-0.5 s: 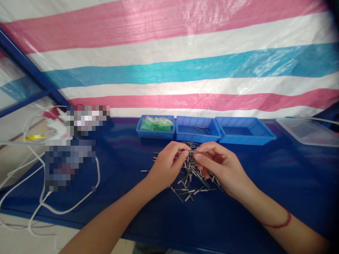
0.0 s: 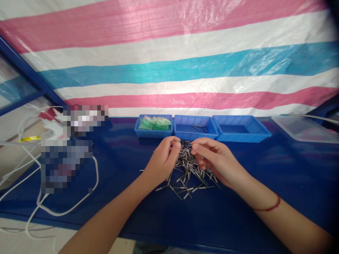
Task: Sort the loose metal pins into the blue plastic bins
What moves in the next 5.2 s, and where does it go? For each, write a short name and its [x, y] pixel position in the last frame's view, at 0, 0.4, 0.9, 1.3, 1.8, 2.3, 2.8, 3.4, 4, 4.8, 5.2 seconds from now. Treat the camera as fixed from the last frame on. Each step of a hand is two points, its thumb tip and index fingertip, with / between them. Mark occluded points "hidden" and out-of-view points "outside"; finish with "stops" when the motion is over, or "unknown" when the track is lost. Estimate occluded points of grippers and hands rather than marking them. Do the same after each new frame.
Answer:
metal pin: hidden hidden hidden hidden [185, 151] [189, 151] [198, 116] hidden hidden hidden hidden
left hand: [179, 145]/[180, 143] [173, 147]/[177, 144] [175, 152]/[179, 151] [176, 153]/[180, 151] [185, 154]/[184, 153] [184, 153]/[185, 152] [175, 148]/[176, 142] [181, 167]/[178, 167] [180, 166]/[176, 168] [186, 159]/[186, 158] [187, 159]/[188, 158]
right hand: [193, 146]/[192, 147] [187, 152]/[183, 149] [184, 159]/[182, 159] [187, 157]/[183, 158] [186, 156]/[185, 155] [191, 158]/[192, 153] [200, 120]/[198, 117] [198, 143]/[198, 137] [196, 152]/[192, 148] [189, 162]/[185, 165] [191, 162]/[188, 163]

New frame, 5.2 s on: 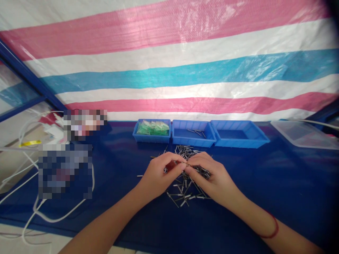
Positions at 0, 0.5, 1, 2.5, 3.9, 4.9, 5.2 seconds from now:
metal pin: hidden hidden hidden hidden [175, 155] [178, 152] [196, 122]
left hand: [184, 166]/[185, 165] [185, 166]/[185, 170] [173, 158]/[175, 153] [177, 164]/[175, 162] [173, 157]/[173, 160] [175, 156]/[174, 152] [168, 151]/[170, 146]
right hand: [188, 169]/[186, 170] [189, 170]/[190, 177] [196, 133]/[197, 130] [195, 159]/[191, 158] [188, 158]/[185, 155] [181, 156]/[178, 160] [198, 121]/[192, 127]

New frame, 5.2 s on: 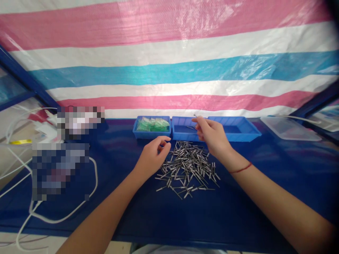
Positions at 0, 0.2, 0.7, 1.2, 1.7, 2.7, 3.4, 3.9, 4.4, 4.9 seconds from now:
metal pin: hidden hidden hidden [184, 144] [187, 144] [184, 137] hidden hidden hidden hidden
left hand: [170, 145]/[170, 141] [174, 150]/[177, 148] [176, 150]/[176, 151] [183, 148]/[184, 149] [187, 152]/[189, 149] [182, 144]/[179, 137] [178, 148]/[180, 145] [177, 150]/[181, 149] [176, 146]/[180, 143] [182, 147]/[182, 148]
right hand: [198, 116]/[192, 122] [196, 127]/[192, 129] [188, 144]/[184, 147] [186, 146]/[186, 149] [189, 147]/[187, 148] [189, 139]/[184, 143] [199, 134]/[196, 132] [192, 140]/[188, 139] [186, 148]/[181, 149] [184, 151]/[183, 156]

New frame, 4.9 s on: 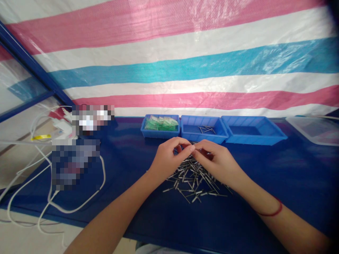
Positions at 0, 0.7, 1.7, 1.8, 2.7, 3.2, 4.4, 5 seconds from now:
metal pin: [193, 145] [193, 144] [210, 127] [208, 125] hidden hidden hidden hidden
left hand: [192, 148]/[191, 149] [188, 146]/[190, 144] [184, 145]/[186, 148] [183, 147]/[185, 148] [191, 157]/[188, 158] [192, 151]/[191, 151] [189, 152]/[190, 153] [180, 204]/[179, 161]
right hand: [193, 152]/[192, 157] [196, 149]/[196, 147] [211, 127]/[210, 134] [212, 123]/[210, 129] [201, 145]/[196, 146] [195, 150]/[189, 149] [194, 153]/[195, 155] [214, 155]/[215, 135]

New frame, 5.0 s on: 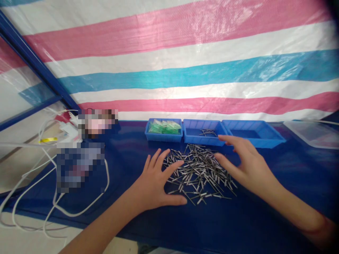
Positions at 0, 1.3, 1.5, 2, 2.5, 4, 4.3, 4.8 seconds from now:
pile of metal pins: [200, 171] [194, 161] [194, 158] [199, 156] [205, 161] stops
metal pin: hidden hidden hidden hidden hidden [202, 155] [203, 155] [204, 130]
left hand: [186, 205]/[184, 163] [193, 168]/[193, 155] [190, 166]/[192, 155] [183, 161]/[189, 153] [189, 153]/[192, 149] [206, 161]/[205, 163] [201, 158]/[198, 158] [181, 147]/[182, 145]
right hand: [217, 157]/[218, 137] [196, 159]/[191, 158] [198, 158]/[192, 153] [209, 159]/[203, 160] [206, 156]/[200, 155] [207, 158]/[203, 158] [208, 159]/[202, 159] [210, 132]/[210, 137]

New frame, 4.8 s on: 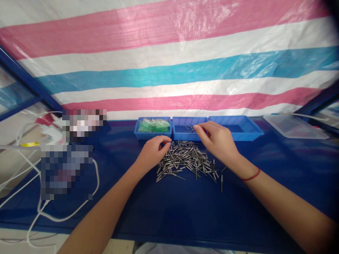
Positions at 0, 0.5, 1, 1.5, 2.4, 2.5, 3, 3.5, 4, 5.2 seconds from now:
metal pin: hidden hidden [183, 143] [186, 145] [191, 148] [194, 151] [188, 147] hidden hidden hidden
left hand: [169, 145]/[171, 143] [175, 148]/[181, 145] [179, 147]/[182, 146] [185, 147]/[185, 146] [186, 149]/[187, 149] [187, 151]/[189, 151] [184, 147]/[187, 148] [161, 144]/[168, 142] [172, 146]/[173, 145] [168, 151]/[170, 151]
right hand: [196, 129]/[197, 134] [197, 144]/[192, 144] [189, 151]/[185, 146] [188, 150]/[185, 150] [193, 154]/[190, 151] [192, 156]/[192, 153] [191, 152]/[195, 158] [194, 126]/[197, 120] [195, 143]/[193, 138] [189, 151]/[187, 149]

